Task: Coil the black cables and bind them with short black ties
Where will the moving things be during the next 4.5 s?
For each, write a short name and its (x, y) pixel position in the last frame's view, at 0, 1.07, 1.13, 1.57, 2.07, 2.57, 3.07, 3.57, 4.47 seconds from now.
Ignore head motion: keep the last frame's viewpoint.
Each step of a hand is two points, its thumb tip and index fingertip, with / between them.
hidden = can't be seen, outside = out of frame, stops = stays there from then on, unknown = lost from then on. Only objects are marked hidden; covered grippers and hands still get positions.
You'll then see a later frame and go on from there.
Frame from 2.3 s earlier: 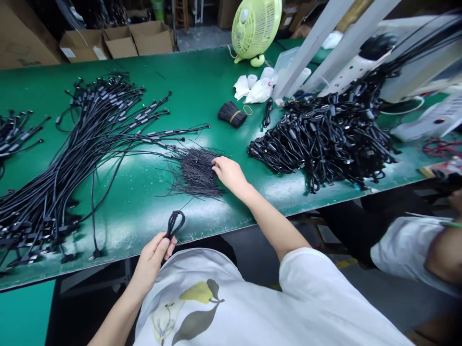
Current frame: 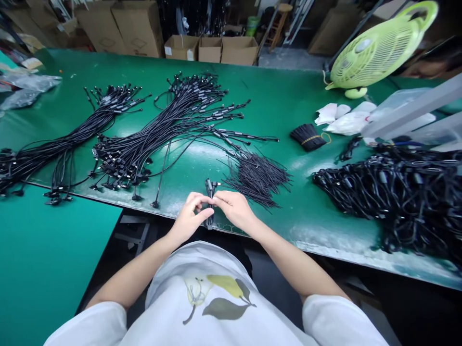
black cable: (210, 200) (247, 199) (251, 200) outside hidden hidden hidden hidden hidden
black cable: hidden hidden hidden hidden hidden hidden (145, 116) (159, 92) (189, 161)
left hand: (211, 205)/(212, 201) (247, 212)/(237, 218) (250, 212)/(244, 219) (222, 211)/(222, 210) (162, 183)/(156, 172) (143, 173)/(139, 166) (106, 145)/(111, 155) (113, 170)/(112, 185) (158, 187)/(166, 194)
right hand: (213, 199)/(217, 209) (244, 198)/(235, 210) (247, 199)/(236, 211) outside unknown

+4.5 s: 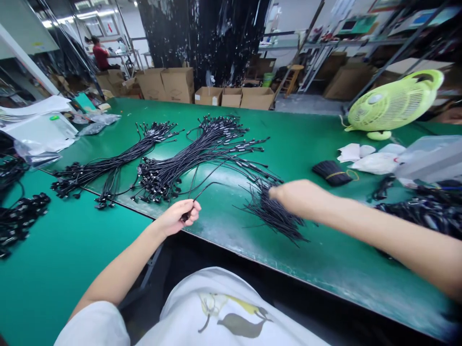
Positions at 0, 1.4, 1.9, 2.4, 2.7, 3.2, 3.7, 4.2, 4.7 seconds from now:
black cable: (220, 184) (191, 177) (224, 222) (222, 221) (223, 232) (245, 244) (252, 241) (253, 254) (245, 237)
left hand: (194, 201)/(198, 209) (139, 187)/(149, 172) (219, 229)/(217, 240) (225, 226)/(222, 239) (230, 245)/(227, 253) (239, 249)/(246, 263) (238, 250)/(231, 264) (245, 256)/(238, 265) (243, 241)/(242, 251)
right hand: (284, 195)/(281, 200) (263, 203)/(249, 195) (225, 218)/(224, 208) (231, 211)/(223, 217) (227, 217)/(221, 226) (251, 225)/(240, 226) (249, 253)/(241, 247) (267, 245)/(262, 241) (329, 215)/(325, 218)

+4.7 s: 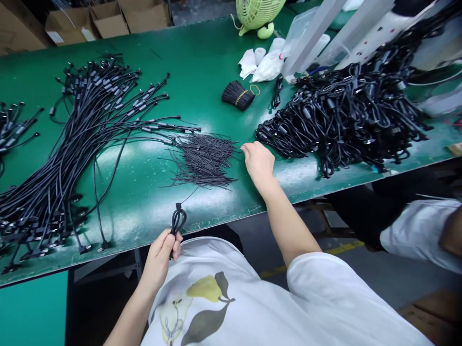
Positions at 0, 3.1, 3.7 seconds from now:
black cable: (177, 224) (156, 205) (147, 214)
short black tie: (239, 149) (161, 209) (161, 231)
left hand: (174, 233)/(180, 239) (171, 219)/(170, 205) (153, 220)/(163, 217)
right hand: (241, 149)/(241, 151) (161, 214)/(167, 216) (172, 222)/(183, 229)

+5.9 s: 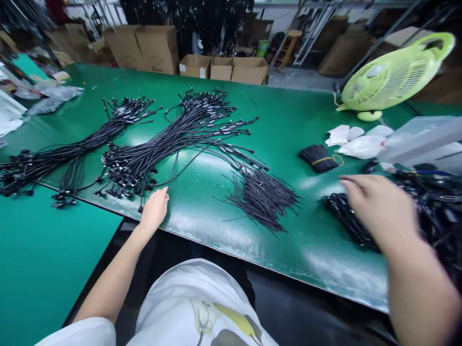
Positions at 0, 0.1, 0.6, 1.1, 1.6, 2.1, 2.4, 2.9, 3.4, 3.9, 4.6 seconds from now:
black cable: (175, 165) (179, 164) (109, 169) (123, 162) (177, 239) (159, 213) (196, 232) (197, 228) (204, 244) (220, 230) (243, 252)
left hand: (170, 199)/(171, 190) (173, 200)/(177, 190) (77, 228)/(86, 225) (87, 213)/(101, 215) (171, 238)/(176, 238) (144, 202)/(152, 193) (184, 228)/(188, 234) (192, 224)/(193, 227) (200, 236)/(205, 248) (204, 227)/(202, 240) (219, 252)/(210, 262)
right hand: (339, 190)/(321, 182) (259, 179)/(254, 175) (180, 136)/(180, 141) (217, 141)/(228, 152) (191, 208)/(206, 204) (211, 248)/(217, 248) (195, 222)/(198, 218) (203, 204)/(197, 206) (215, 194)/(202, 204) (216, 221)/(207, 212) (221, 254)/(223, 253)

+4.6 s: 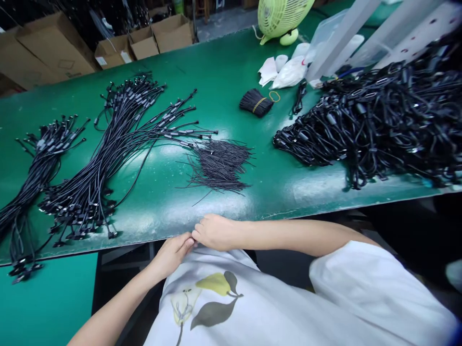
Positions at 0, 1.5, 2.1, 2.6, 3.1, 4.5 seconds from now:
black cable: (193, 237) (176, 228) (175, 204) (160, 213) (163, 207) (180, 226)
short black tie: hidden hidden (177, 211) (165, 217) (166, 218) hidden
left hand: (194, 239)/(192, 251) (180, 226)/(182, 210) (179, 214)/(181, 198) (156, 224)/(177, 224) (160, 225)/(169, 227) (178, 211)/(187, 222)
right hand: (197, 240)/(201, 237) (179, 233)/(183, 228) (178, 211)/(183, 212) (166, 211)/(177, 216) (166, 214)/(177, 222) (179, 186)/(170, 180)

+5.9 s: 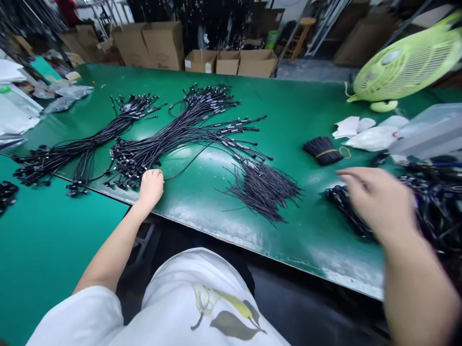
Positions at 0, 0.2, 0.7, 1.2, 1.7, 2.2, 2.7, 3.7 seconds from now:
black cable: (195, 158) (195, 156) (180, 140) (135, 118) (192, 146) (195, 187) (178, 178) (188, 196)
left hand: (163, 180)/(165, 179) (160, 176)/(163, 177) (142, 172)/(142, 168) (68, 136)/(83, 143) (108, 178)/(113, 183) (168, 202)/(179, 207) (144, 167)/(150, 169) (178, 196)/(184, 206)

